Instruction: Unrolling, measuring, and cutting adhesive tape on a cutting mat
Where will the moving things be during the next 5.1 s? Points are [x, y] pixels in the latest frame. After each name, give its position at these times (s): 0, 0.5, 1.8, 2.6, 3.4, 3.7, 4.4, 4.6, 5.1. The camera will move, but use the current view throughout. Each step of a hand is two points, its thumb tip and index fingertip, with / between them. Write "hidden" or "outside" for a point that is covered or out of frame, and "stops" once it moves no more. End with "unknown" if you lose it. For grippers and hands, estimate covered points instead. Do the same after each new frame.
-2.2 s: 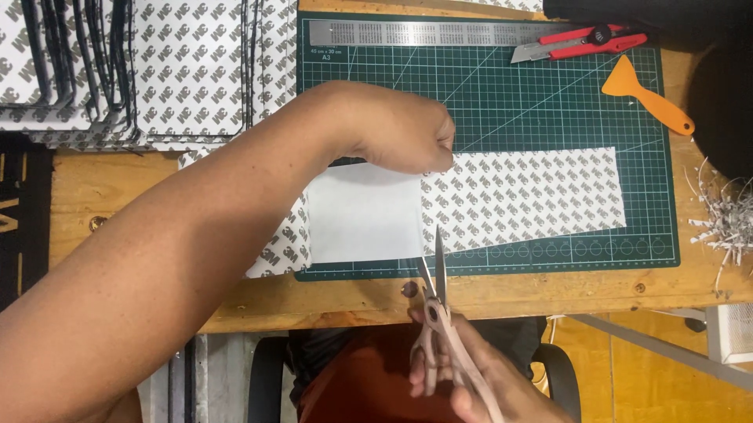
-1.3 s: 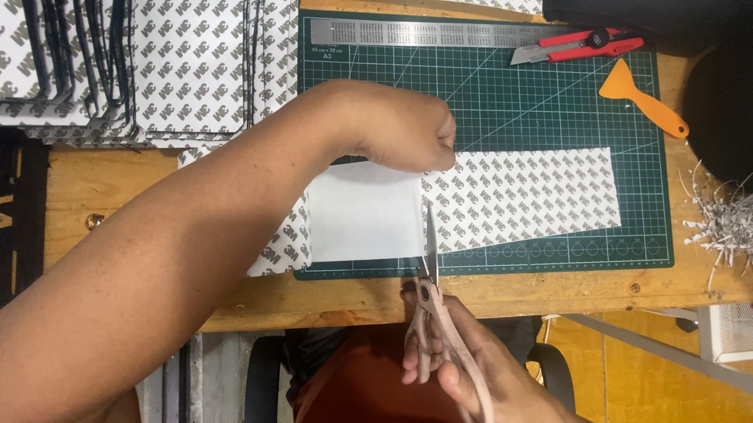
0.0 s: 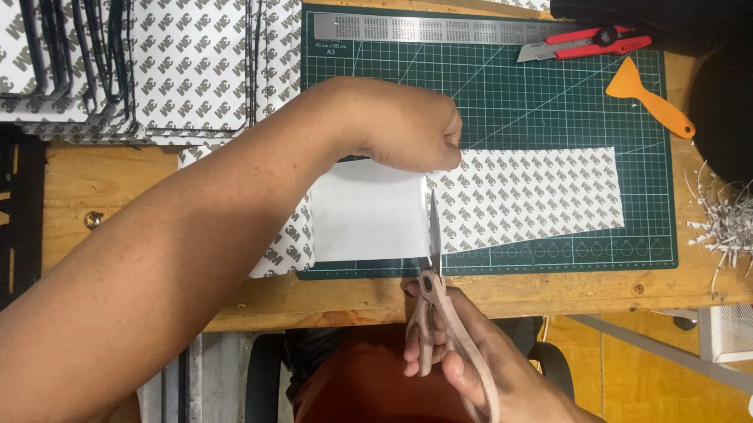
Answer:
right hand: [453, 362]/[404, 290] [450, 355]/[405, 286] [449, 353]/[406, 293] [449, 350]/[409, 298] [447, 350]/[413, 287] [447, 348]/[413, 303] [443, 340]/[412, 305] stops

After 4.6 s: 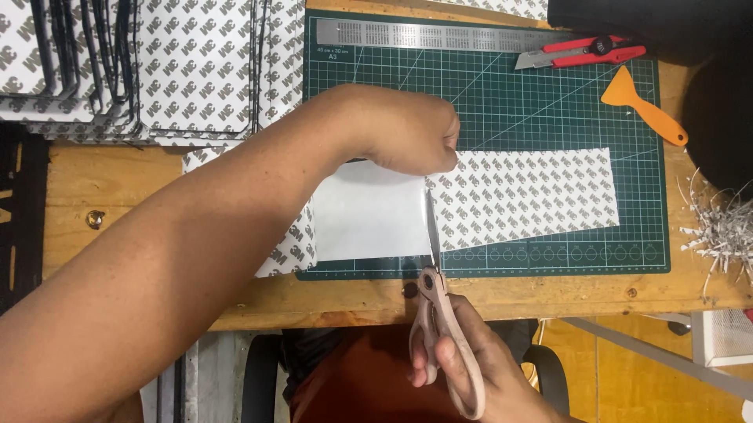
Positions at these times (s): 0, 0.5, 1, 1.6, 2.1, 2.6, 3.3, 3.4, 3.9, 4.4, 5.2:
pink-handled scissors: [432, 286] [432, 287] [432, 287] [432, 285] [433, 284] [435, 285] [440, 291] [440, 285] [442, 264] [442, 251] [440, 242]
3M-printed adhesive tape strip: [521, 197] [522, 196] [521, 198] [521, 197] [524, 196] [527, 195] [525, 193] [523, 193] [524, 190] [525, 185] [523, 182]
left hand: [440, 156]/[432, 170] [444, 155]/[430, 169] [441, 157]/[429, 169] [442, 156]/[426, 166] [444, 155]/[433, 168] [442, 154]/[433, 166] [440, 151]/[427, 159] [448, 151]/[435, 164] [462, 142]/[434, 158] [459, 138]/[435, 141] [466, 137]/[442, 157]
right hand: [441, 343]/[410, 305] [440, 338]/[408, 306] [438, 338]/[417, 334] [435, 337]/[415, 325] [437, 334]/[415, 323] [443, 339]/[412, 305] [448, 352]/[413, 302] [449, 343]/[415, 306] [450, 318]/[412, 274] [445, 299]/[410, 263] [439, 282]/[409, 261]

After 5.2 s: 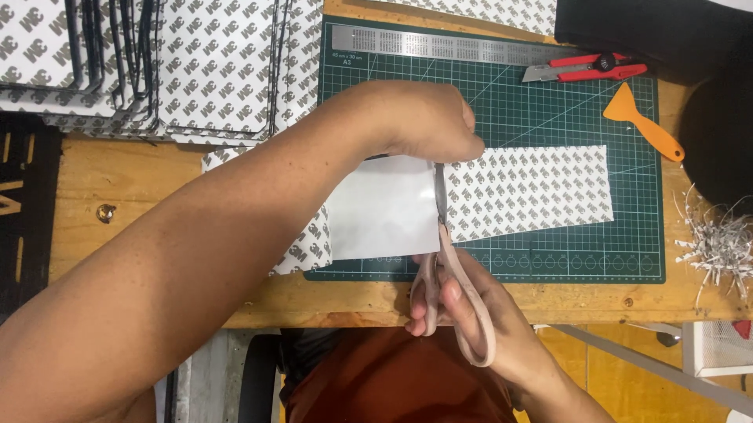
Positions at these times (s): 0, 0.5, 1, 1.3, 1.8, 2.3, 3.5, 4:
left hand: [473, 147]/[448, 165] [469, 149]/[449, 166] [468, 150]/[443, 155] [469, 150]/[444, 159] [471, 148]/[447, 165] [471, 147]/[444, 154] [465, 147]/[442, 146] [466, 148]/[442, 141]

